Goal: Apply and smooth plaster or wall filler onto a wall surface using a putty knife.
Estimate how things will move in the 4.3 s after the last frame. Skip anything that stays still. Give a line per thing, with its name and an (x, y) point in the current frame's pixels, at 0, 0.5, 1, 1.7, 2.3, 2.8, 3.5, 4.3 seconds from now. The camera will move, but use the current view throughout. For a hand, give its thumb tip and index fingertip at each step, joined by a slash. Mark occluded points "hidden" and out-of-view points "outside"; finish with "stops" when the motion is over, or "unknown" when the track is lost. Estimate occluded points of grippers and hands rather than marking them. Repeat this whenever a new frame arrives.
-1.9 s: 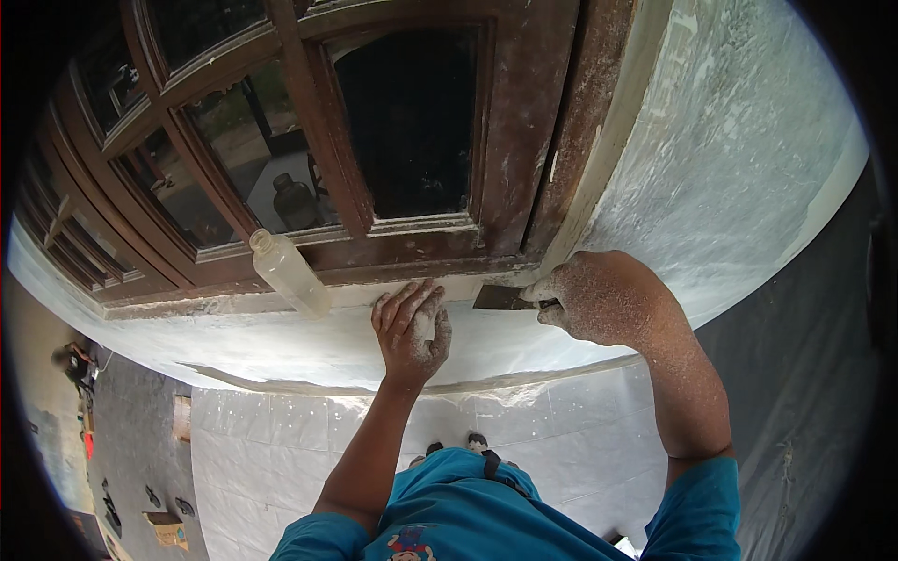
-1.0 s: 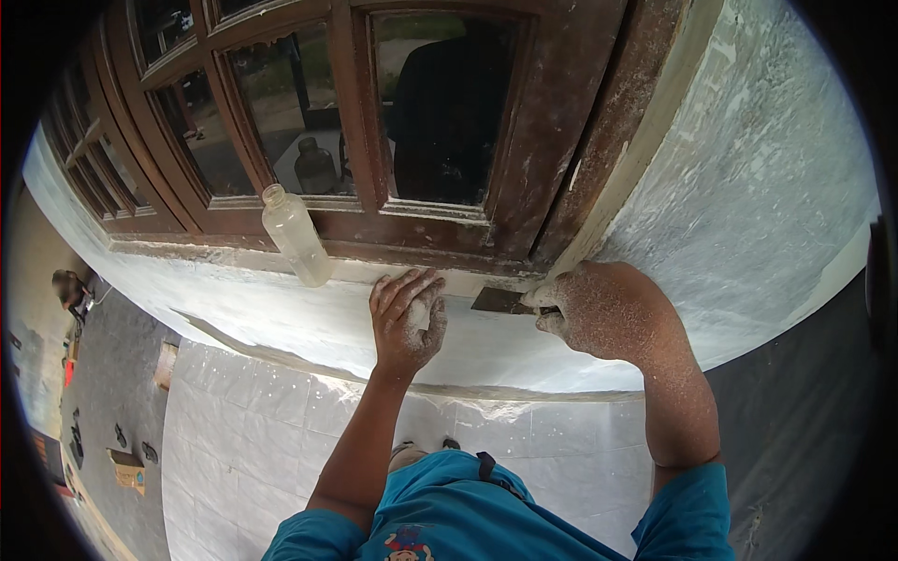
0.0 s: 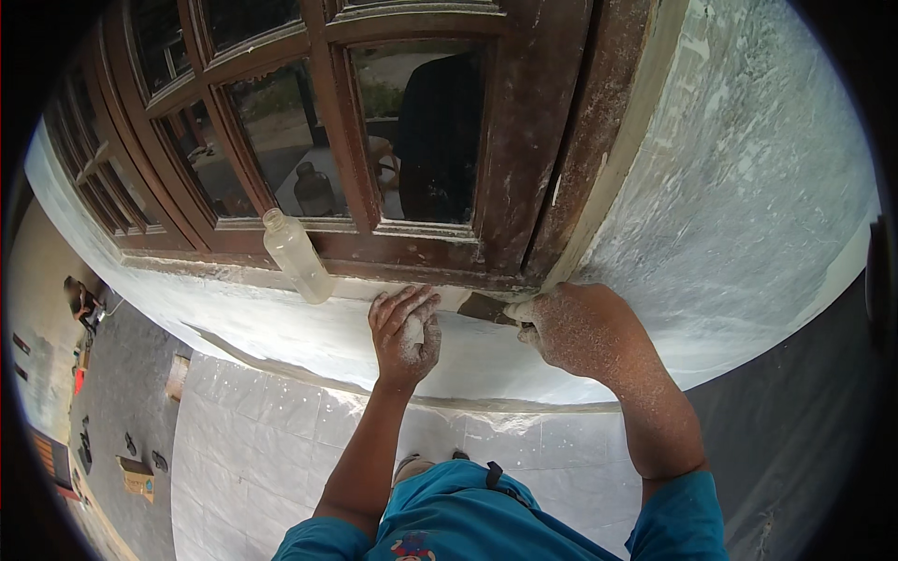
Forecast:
right hand: (532, 333)/(526, 314) (537, 331)/(534, 309) (538, 329)/(548, 308) (527, 340)/(527, 320) (526, 335)/(520, 317) (537, 334)/(532, 315) (533, 337)/(527, 317) (529, 339)/(522, 323)

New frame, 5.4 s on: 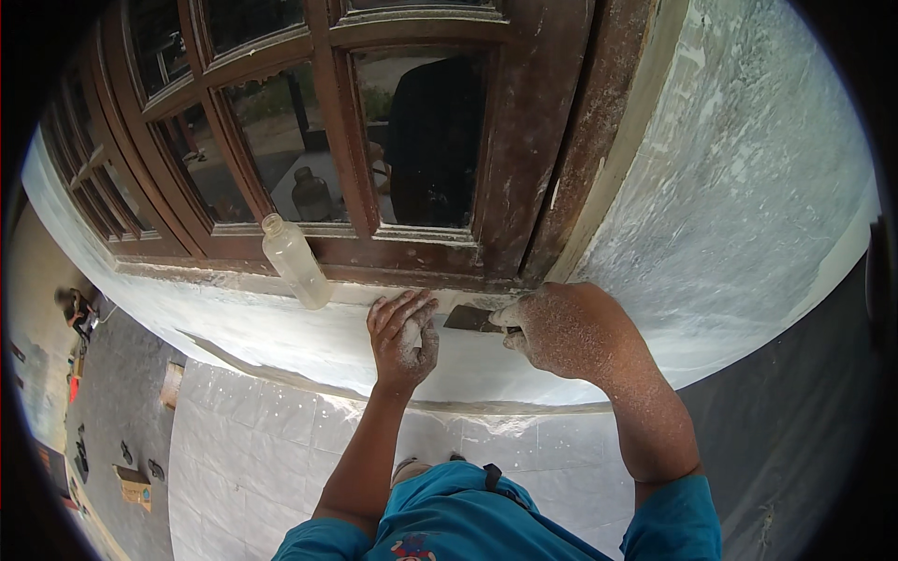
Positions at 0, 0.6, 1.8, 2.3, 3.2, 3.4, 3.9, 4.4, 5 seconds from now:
metal putty knife with dark handle: (485, 321) (489, 326) (505, 322) (512, 320) (498, 315) (494, 316) (487, 312) (484, 316) (492, 324)

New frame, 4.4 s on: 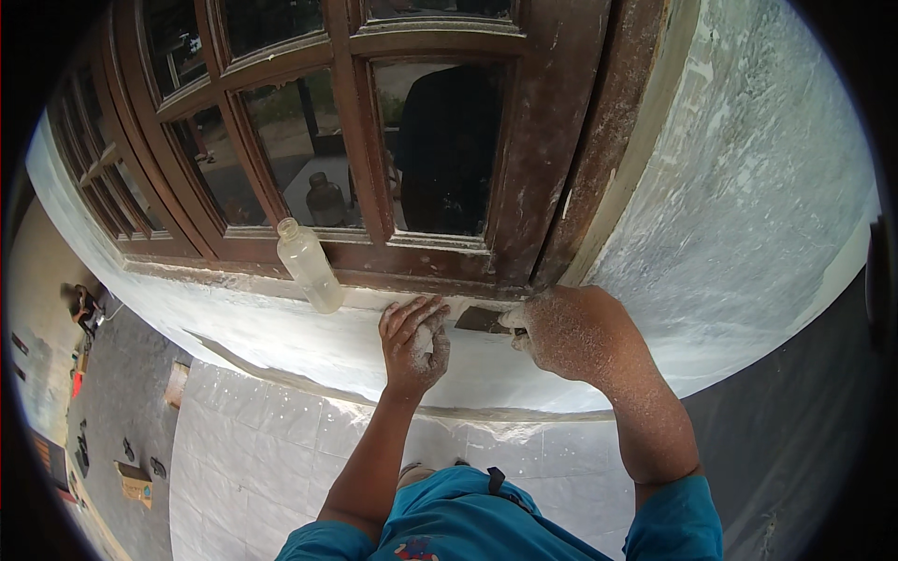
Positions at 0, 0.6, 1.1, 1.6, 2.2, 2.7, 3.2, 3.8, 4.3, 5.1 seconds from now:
metal putty knife with dark handle: (495, 323) (503, 331) (506, 334) (492, 348) (461, 367) (459, 365) (467, 370) (452, 376) (446, 372) (423, 360)
right hand: (532, 345)/(529, 323) (529, 347)/(532, 325) (526, 357)/(546, 337) (486, 371)/(500, 356) (452, 371)/(445, 374) (451, 367)/(440, 374) (464, 366)/(454, 377) (446, 375)/(439, 385) (441, 370)/(436, 379) (415, 362)/(408, 370)

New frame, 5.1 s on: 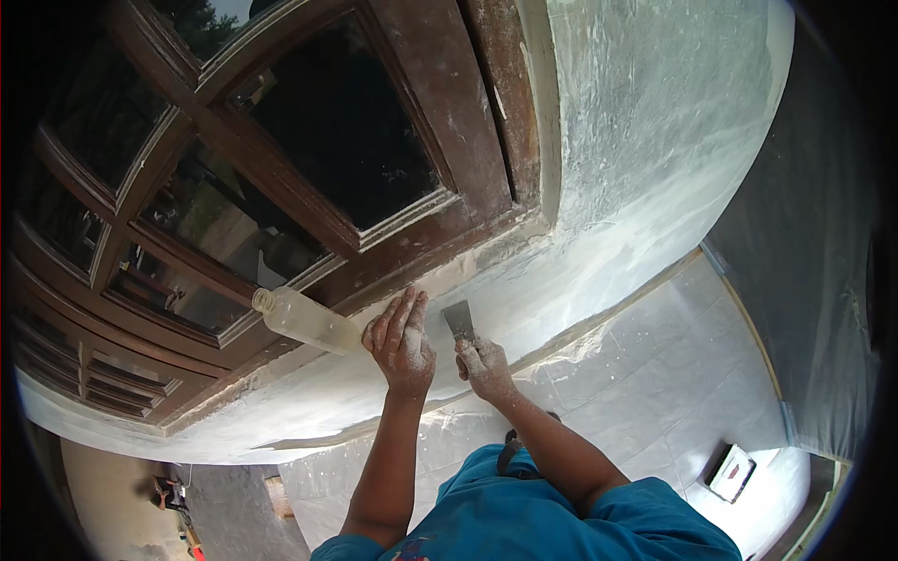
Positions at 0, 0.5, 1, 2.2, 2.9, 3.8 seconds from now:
metal putty knife with dark handle: (464, 335) (468, 331) (468, 343) (494, 319) (521, 299) (470, 354)
left hand: (414, 321)/(420, 299) (418, 320)/(424, 294) (438, 317)/(424, 293) stops
right hand: (459, 342)/(457, 353) (461, 340)/(457, 352) (465, 345)/(460, 358) (489, 328)/(482, 341) (514, 308)/(506, 324) (466, 350)/(463, 364)

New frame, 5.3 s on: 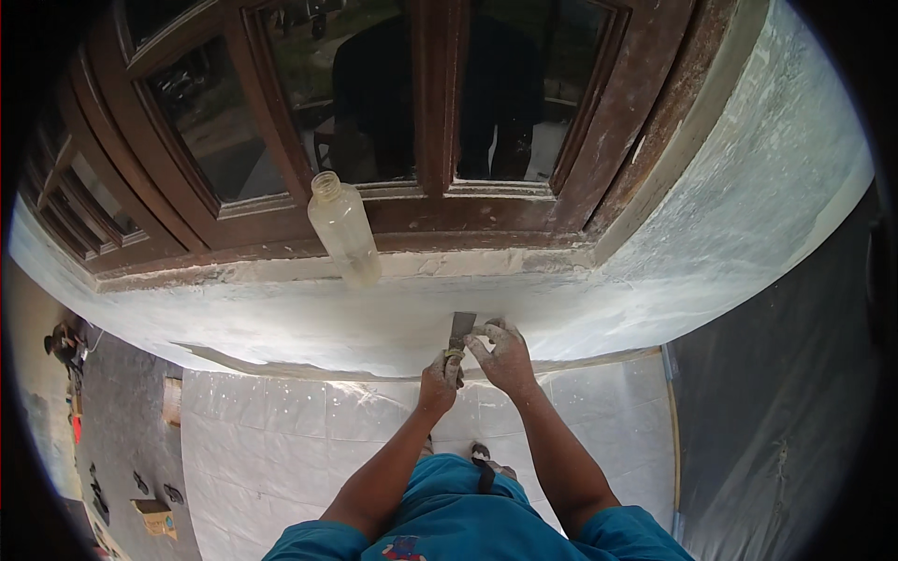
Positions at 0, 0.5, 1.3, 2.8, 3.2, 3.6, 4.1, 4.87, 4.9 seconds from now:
metal putty knife with dark handle: (456, 346) (462, 341) (461, 319) (474, 308) (477, 313) (478, 319) (458, 317) (427, 338) (427, 339)
left hand: (456, 354)/(458, 353) (463, 346)/(472, 358) (461, 328)/(471, 339) (475, 321)/(483, 336) (478, 328)/(485, 340) (478, 330)/(483, 340) (461, 329)/(471, 340) (428, 339)/(437, 353) (429, 336)/(438, 352)
right hand: (474, 337)/(477, 330) (517, 290)/(517, 261) (512, 286)/(516, 257) (509, 288)/(513, 259) (510, 288)/(514, 257) (519, 289)/(514, 259) (516, 294)/(513, 259) (511, 290)/(524, 262) (512, 288)/(525, 261)

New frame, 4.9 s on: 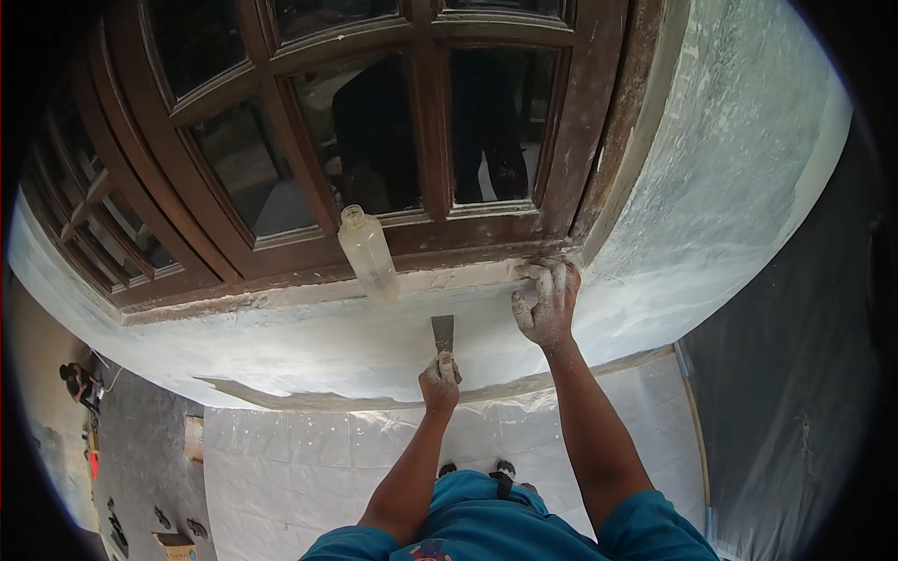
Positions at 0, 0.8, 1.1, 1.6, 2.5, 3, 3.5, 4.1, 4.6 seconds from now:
metal putty knife with dark handle: (445, 349) (481, 332) (488, 339) (508, 321) (532, 315) (536, 335) (539, 327) (526, 330) (514, 339)
left hand: (446, 346)/(455, 362) (485, 337)/(489, 353) (493, 343)/(494, 358) (510, 325)/(509, 342) (500, 303)/(488, 289) (499, 301)/(488, 281) (505, 302)/(490, 276) stops
right hand: (517, 293)/(525, 267) (523, 288)/(529, 266) (524, 289)/(525, 266) (529, 333)/(532, 301) (531, 331)/(525, 335) (537, 339)/(527, 350) (536, 331)/(522, 343) (528, 333)/(505, 345) (516, 343)/(497, 358)

